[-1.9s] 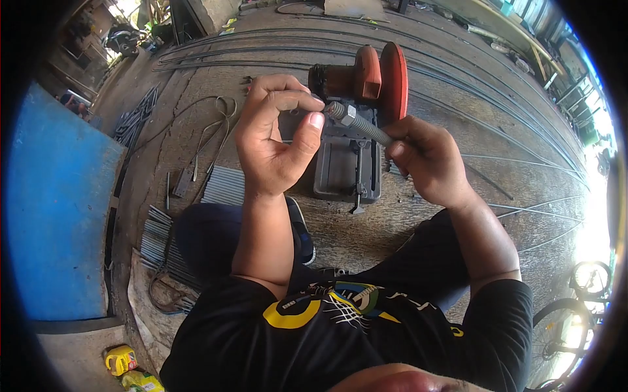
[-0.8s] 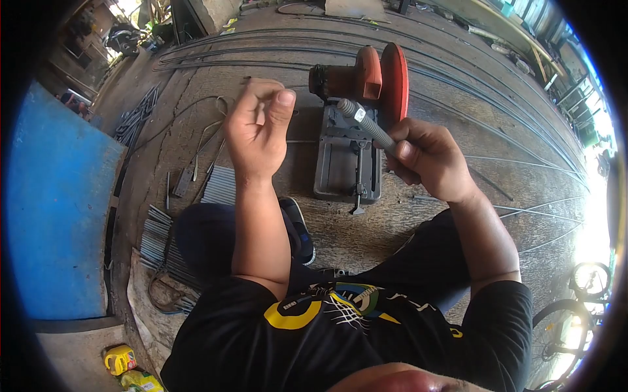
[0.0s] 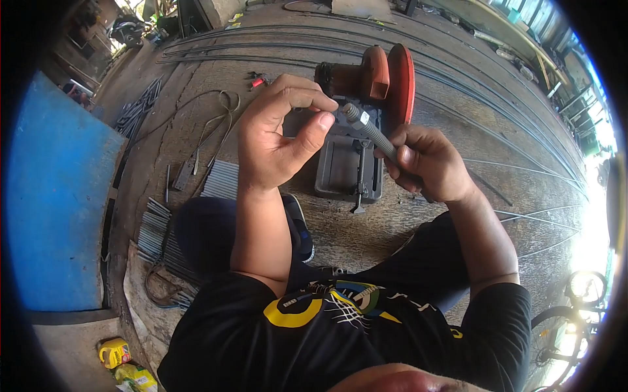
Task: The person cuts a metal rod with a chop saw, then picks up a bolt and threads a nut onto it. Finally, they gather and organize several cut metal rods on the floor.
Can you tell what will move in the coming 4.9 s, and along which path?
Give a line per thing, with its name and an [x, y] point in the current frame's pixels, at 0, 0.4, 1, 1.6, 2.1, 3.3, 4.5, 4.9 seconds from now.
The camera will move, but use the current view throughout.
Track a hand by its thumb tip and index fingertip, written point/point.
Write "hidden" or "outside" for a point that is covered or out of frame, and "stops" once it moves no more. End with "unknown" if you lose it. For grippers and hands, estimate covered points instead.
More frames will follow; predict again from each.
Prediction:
steel hex nut: [360, 120] [357, 125] [353, 129] [375, 114] [377, 111] [365, 110] [356, 114] [354, 112]
left hand: [326, 119]/[327, 106] [326, 124]/[325, 113] [323, 124]/[324, 116] [270, 94]/[276, 92] [314, 109]/[306, 97] [354, 119]/[369, 92] [340, 113]/[363, 91] [355, 130]/[367, 95]
right hand: [397, 148]/[382, 155] [395, 154]/[382, 157] [392, 156]/[380, 159] [410, 146]/[391, 161] [414, 145]/[389, 158] [396, 150]/[391, 151] [388, 145]/[399, 141] [384, 150]/[395, 145]

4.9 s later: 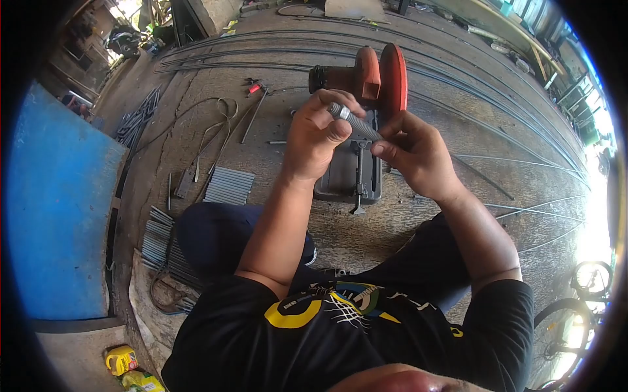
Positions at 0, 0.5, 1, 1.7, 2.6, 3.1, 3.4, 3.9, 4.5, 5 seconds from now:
threaded steel rod: [378, 137] [376, 136] [379, 135] hidden [381, 132] [380, 149] [376, 141] [369, 121] [381, 119] [375, 117]
steel hex nut: [342, 113] [340, 114] [342, 111] [337, 112] [345, 114] [339, 113] [334, 115] [330, 71] [348, 77] [342, 72]
left hand: [342, 130]/[355, 96] [341, 129]/[356, 98] [344, 125]/[355, 103] [335, 122]/[350, 102] [354, 119]/[346, 111] [352, 117]/[340, 111] [351, 119]/[333, 110] [345, 85]/[321, 70] [357, 84]/[343, 76] [350, 83]/[336, 73]

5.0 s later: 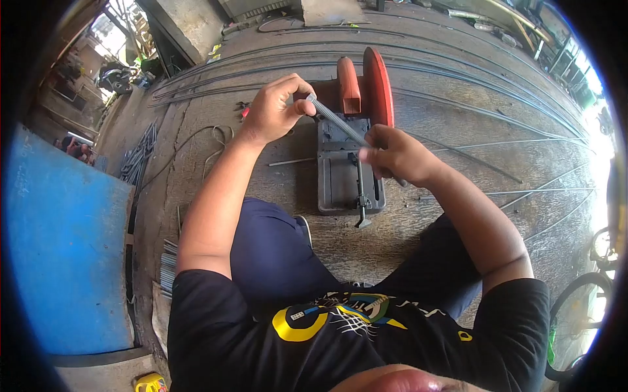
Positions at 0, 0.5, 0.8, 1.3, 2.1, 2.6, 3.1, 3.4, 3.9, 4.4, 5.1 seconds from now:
threaded steel rod: [356, 137] [346, 141] [352, 138] [361, 137] [259, 177] [241, 196] stops
steel hex nut: [311, 99] [302, 94] [305, 96] [287, 80] [166, 158] [227, 206] [229, 222] [225, 214] [234, 214] [269, 192] hidden
left hand: [320, 112]/[308, 99] [310, 107]/[301, 96] [312, 106]/[303, 97] [291, 86]/[291, 86] [171, 163]/[168, 157] [228, 203]/[230, 206] [228, 217]/[233, 219] [225, 209]/[229, 212] [234, 209]/[238, 212] [271, 194]/[266, 191] [238, 200]/[246, 194]
right hand: [365, 153]/[364, 151] [357, 154]/[355, 162] [358, 159]/[357, 162] [360, 163]/[373, 160] [276, 193]/[279, 184] [250, 203]/[256, 197] [244, 198]/[246, 193] [247, 195]/[245, 192] [246, 192]/[246, 191] [269, 187]/[272, 190] [276, 201]/[279, 201]

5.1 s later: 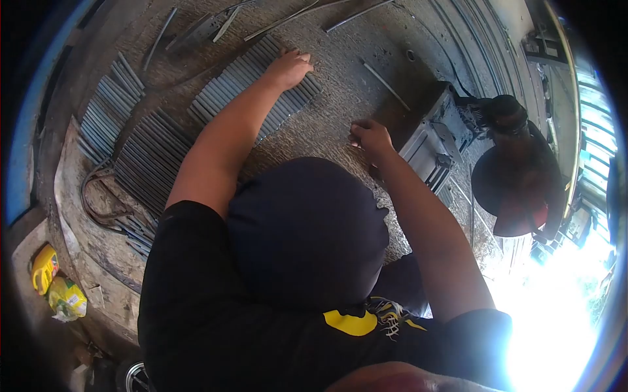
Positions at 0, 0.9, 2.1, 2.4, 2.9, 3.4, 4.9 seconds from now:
left hand: [293, 69]/[309, 69] [259, 102]/[275, 103] [214, 129]/[194, 125] [215, 129]/[195, 122] [220, 123]/[191, 125] [210, 129]/[190, 130] [209, 141]/[193, 132]
right hand: [353, 127]/[352, 126] [346, 126]/[346, 124] [326, 126]/[327, 124] stops

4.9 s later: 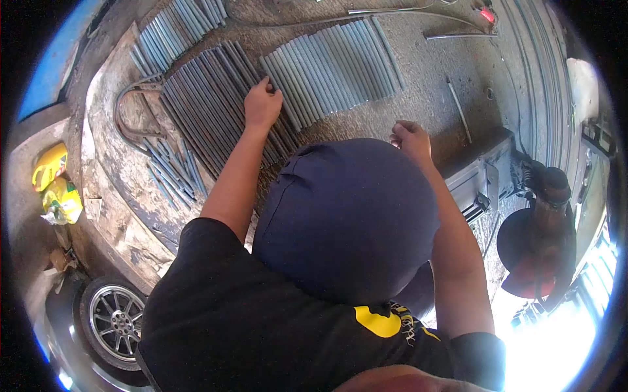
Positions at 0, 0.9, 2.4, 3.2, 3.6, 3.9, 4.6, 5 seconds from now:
cut steel rod: [281, 95] [278, 86] [276, 95] [293, 81] [335, 20] [385, 47] [389, 55] [391, 53]
left hand: [279, 93]/[265, 78] [303, 113]/[287, 84] [281, 103]/[275, 81] [291, 57]/[278, 41] [331, 28]/[321, 20] [377, 14]/[363, 11] [381, 17]/[373, 12] [388, 30]/[382, 13]
right hand: [396, 126]/[396, 123] [391, 141]/[392, 139] [401, 142]/[402, 139] stops

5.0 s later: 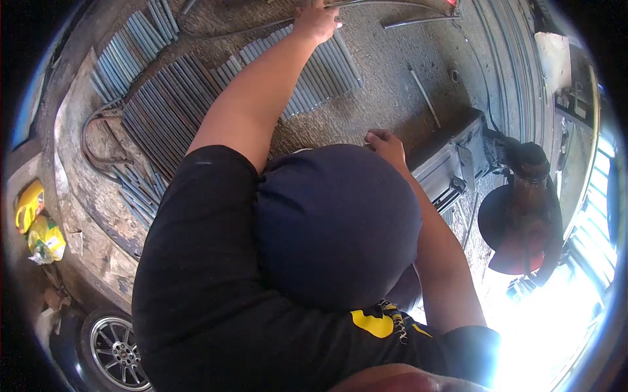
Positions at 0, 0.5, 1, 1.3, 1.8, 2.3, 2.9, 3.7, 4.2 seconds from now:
left hand: [342, 24]/[335, 7] [347, 35]/[334, 12] [341, 36]/[342, 23] [348, 50]/[350, 45] [348, 47]/[346, 43] [346, 50]/[346, 47] [348, 54]/[347, 50] [345, 49]/[345, 45] [350, 48]/[356, 39]

